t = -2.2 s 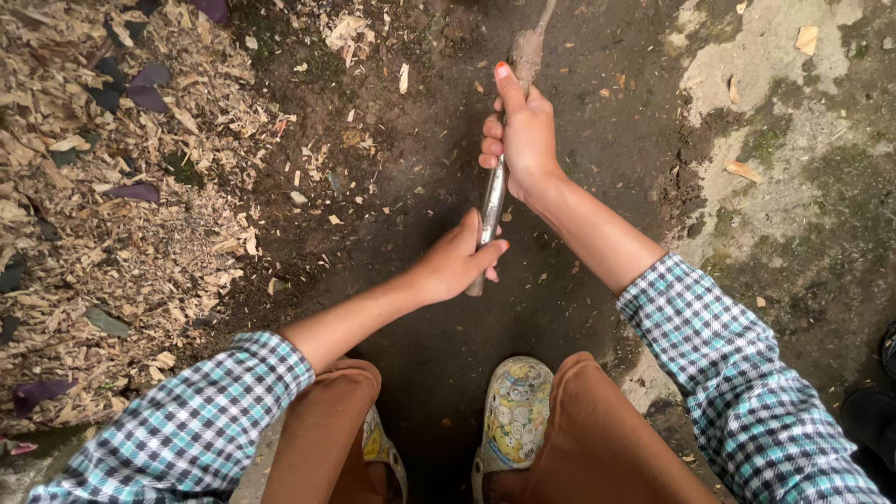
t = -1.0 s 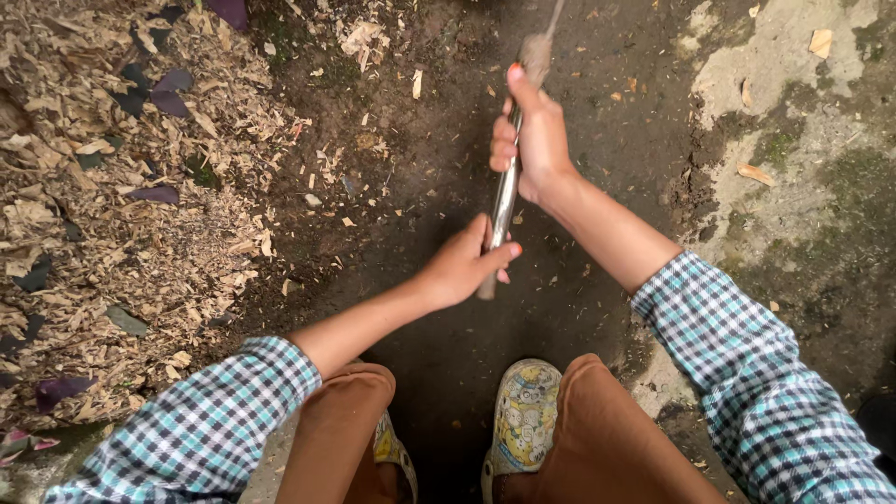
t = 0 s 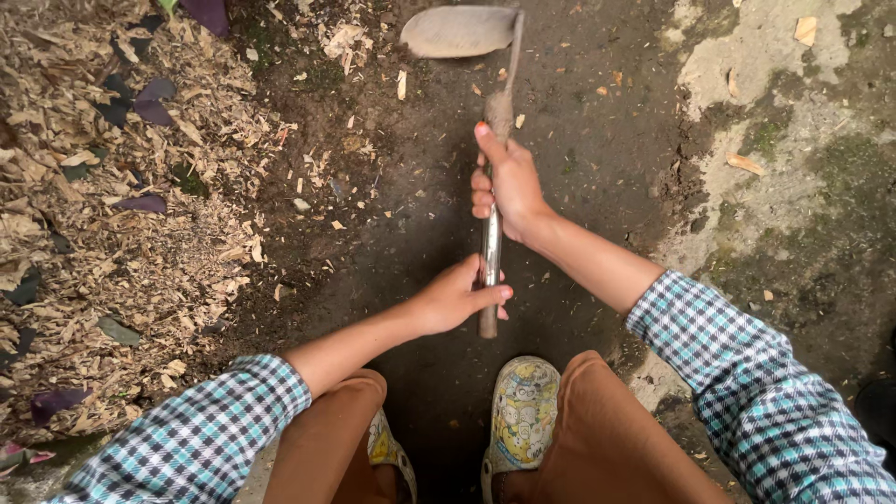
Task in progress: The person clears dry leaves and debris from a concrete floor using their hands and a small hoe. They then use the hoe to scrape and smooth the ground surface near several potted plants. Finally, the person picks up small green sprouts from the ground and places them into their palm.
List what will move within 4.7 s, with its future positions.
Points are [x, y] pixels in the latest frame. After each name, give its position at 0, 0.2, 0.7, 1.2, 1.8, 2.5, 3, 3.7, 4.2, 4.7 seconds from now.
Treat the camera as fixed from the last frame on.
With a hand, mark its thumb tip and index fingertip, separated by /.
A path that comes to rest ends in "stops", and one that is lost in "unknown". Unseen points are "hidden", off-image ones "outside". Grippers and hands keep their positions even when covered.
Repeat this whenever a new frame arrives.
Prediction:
small metal hand hoe: [497, 137] [518, 113] [546, 112] [546, 126] [504, 143] [507, 142] [513, 132] [517, 139] [497, 152] [481, 148]
left hand: [509, 288]/[499, 279] [508, 274]/[495, 267] [507, 261]/[491, 259] [510, 276]/[498, 271] [505, 292]/[490, 273] [512, 296]/[498, 275] [514, 293]/[500, 276] [515, 300]/[506, 286] [511, 302]/[501, 292] [513, 295]/[500, 284]
right hand: [485, 117]/[489, 151] [511, 101]/[504, 136] [542, 95]/[530, 130] [545, 105]/[533, 139] [494, 127]/[494, 160] [494, 132]/[498, 164] [497, 126]/[500, 157] [498, 134]/[500, 167] [484, 134]/[486, 168] [473, 129]/[477, 163]

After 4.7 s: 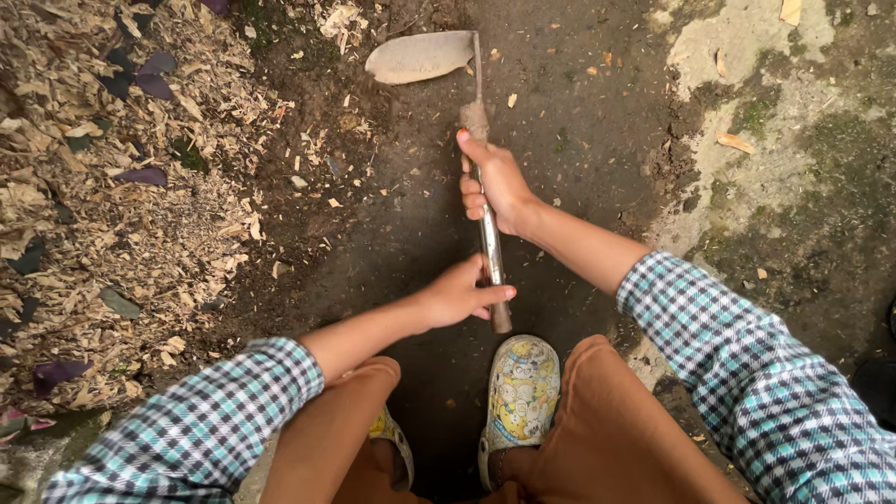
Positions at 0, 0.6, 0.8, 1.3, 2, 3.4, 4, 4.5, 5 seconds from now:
small metal hand hoe: [476, 143] [482, 119] [492, 103] [488, 108] [502, 120] outside outside outside outside
left hand: [511, 287]/[498, 277] [509, 271]/[497, 262] [502, 266]/[490, 257] [504, 264]/[493, 259] [508, 280]/[498, 273] [418, 84]/[415, 87] [521, 39]/[519, 34] [600, 51]/[586, 57] [595, 34]/[599, 74]
right hand: [468, 123]/[473, 158] [471, 106]/[475, 140] [478, 91]/[480, 128] [477, 93]/[479, 129] [491, 114]/[490, 148] [410, 4]/[421, 6] outside outside outside

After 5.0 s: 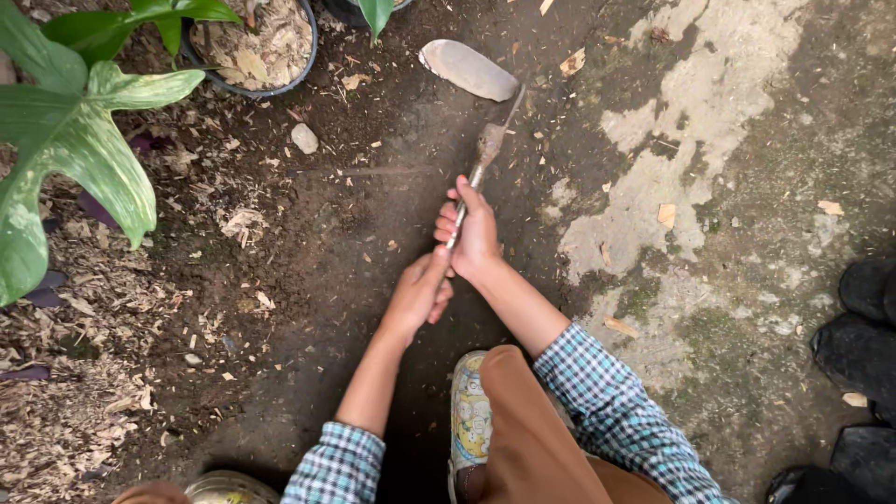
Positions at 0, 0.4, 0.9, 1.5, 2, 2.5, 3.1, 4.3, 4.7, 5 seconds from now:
small metal hand hoe: [482, 162] [493, 160] [460, 172] [467, 164] [448, 174] [445, 155] [456, 151] [495, 153] [495, 157] [464, 148]
left hand: [442, 249]/[450, 276] [455, 260]/[468, 275] [436, 274]/[454, 286] [432, 270]/[450, 279] [436, 279]/[453, 286] [437, 257]/[451, 269] [434, 255]/[449, 271] [452, 257]/[463, 274] [455, 256]/[463, 272] [447, 252]/[457, 265]
right hand: [464, 177]/[453, 193] [476, 181]/[472, 201] [451, 191]/[447, 215] [446, 188]/[445, 210] [438, 198]/[441, 219] [436, 176]/[440, 197] [436, 177]/[440, 198] [474, 175]/[469, 197] [475, 174]/[470, 197] [452, 167]/[452, 190]

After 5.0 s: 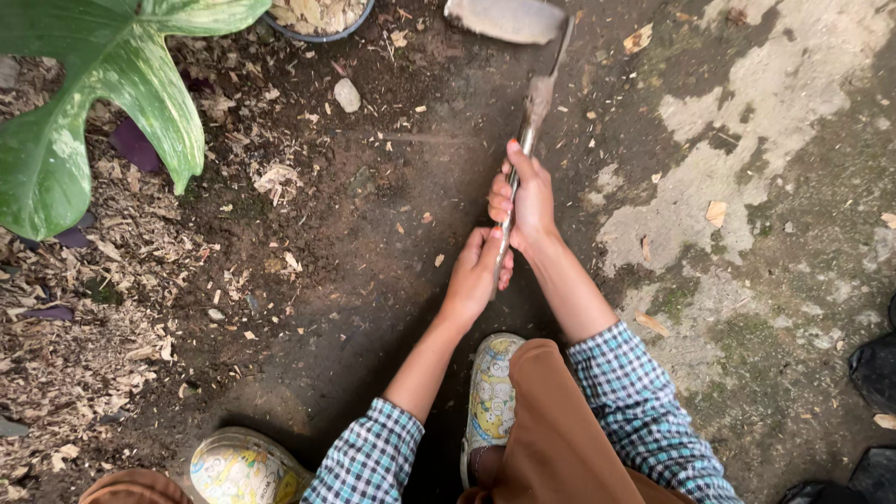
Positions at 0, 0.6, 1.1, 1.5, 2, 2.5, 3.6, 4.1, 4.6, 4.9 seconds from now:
small metal hand hoe: [532, 123] [523, 105] [492, 130] [493, 132] [486, 152] [499, 153] [575, 98] outside outside outside
left hand: [498, 231]/[505, 246] [476, 218]/[484, 232] [475, 235]/[483, 252] [470, 238]/[486, 254] [467, 242]/[486, 262] [476, 246]/[494, 264] [530, 193]/[522, 218] [572, 76]/[537, 111] [483, 64]/[469, 60] [474, 64]/[465, 62]
right hand: [517, 143]/[512, 167] [497, 127]/[493, 153] [477, 152]/[478, 176] [475, 160]/[480, 182] [470, 176]/[476, 197] [483, 182]/[488, 202] [544, 120]/[541, 141] [585, 2]/[583, 30] outside outside

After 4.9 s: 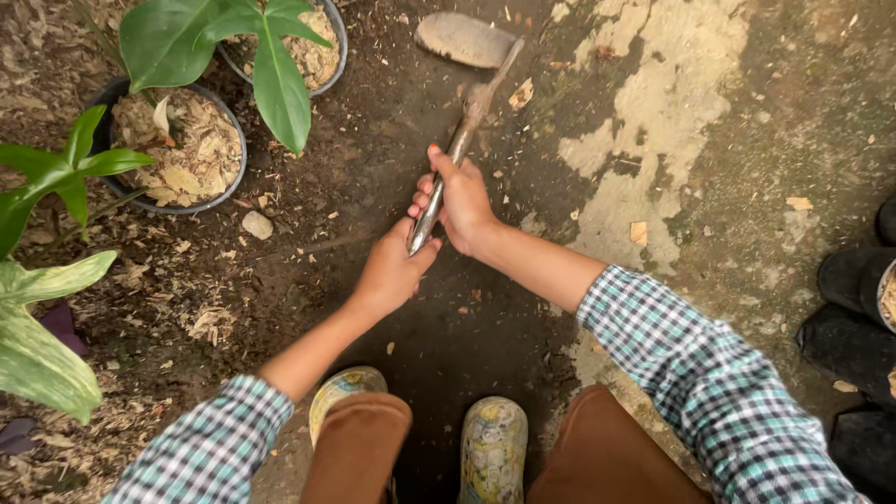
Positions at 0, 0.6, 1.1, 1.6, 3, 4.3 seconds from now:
small metal hand hoe: [469, 123] [479, 105] [476, 77] [477, 78] [471, 123] [508, 134]
left hand: [440, 242]/[430, 239] [474, 235]/[463, 218] [475, 212]/[461, 193] [474, 220]/[463, 198] [499, 250]/[487, 230] [511, 256]/[499, 252]
right hand: [434, 145]/[439, 165] [468, 123]/[463, 152] [462, 98]/[460, 130] [458, 101]/[457, 132] [463, 136]/[466, 164] [494, 146]/[494, 171]

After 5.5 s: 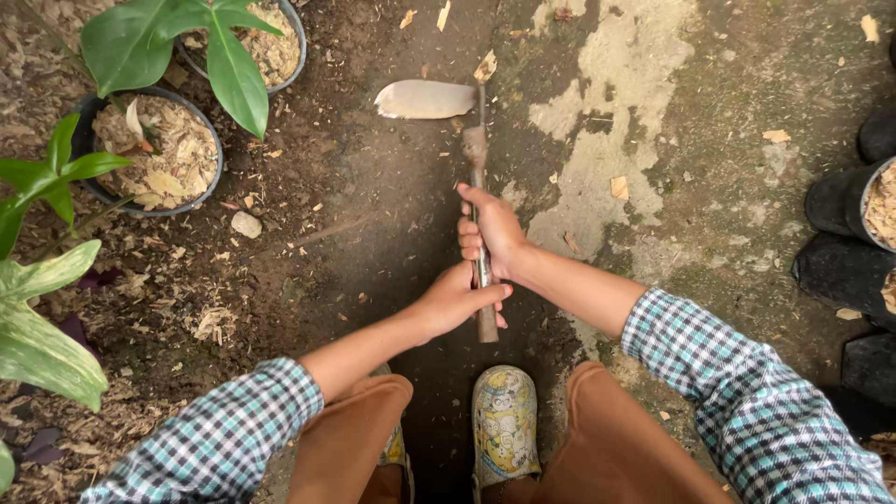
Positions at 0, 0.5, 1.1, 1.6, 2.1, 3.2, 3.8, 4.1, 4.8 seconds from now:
small metal hand hoe: [477, 168] [433, 86] outside outside outside outside outside outside outside
left hand: [505, 288]/[497, 286] [437, 220]/[432, 219] [363, 132]/[351, 134] outside [498, 10]/[489, 11] [560, 65]/[549, 74] [570, 70]/[558, 76] [570, 75]/[557, 81] [557, 29]/[545, 42]
right hand: [463, 184]/[472, 204] [408, 116]/[417, 133] outside/[329, 23] outside outside outside outside outside outside

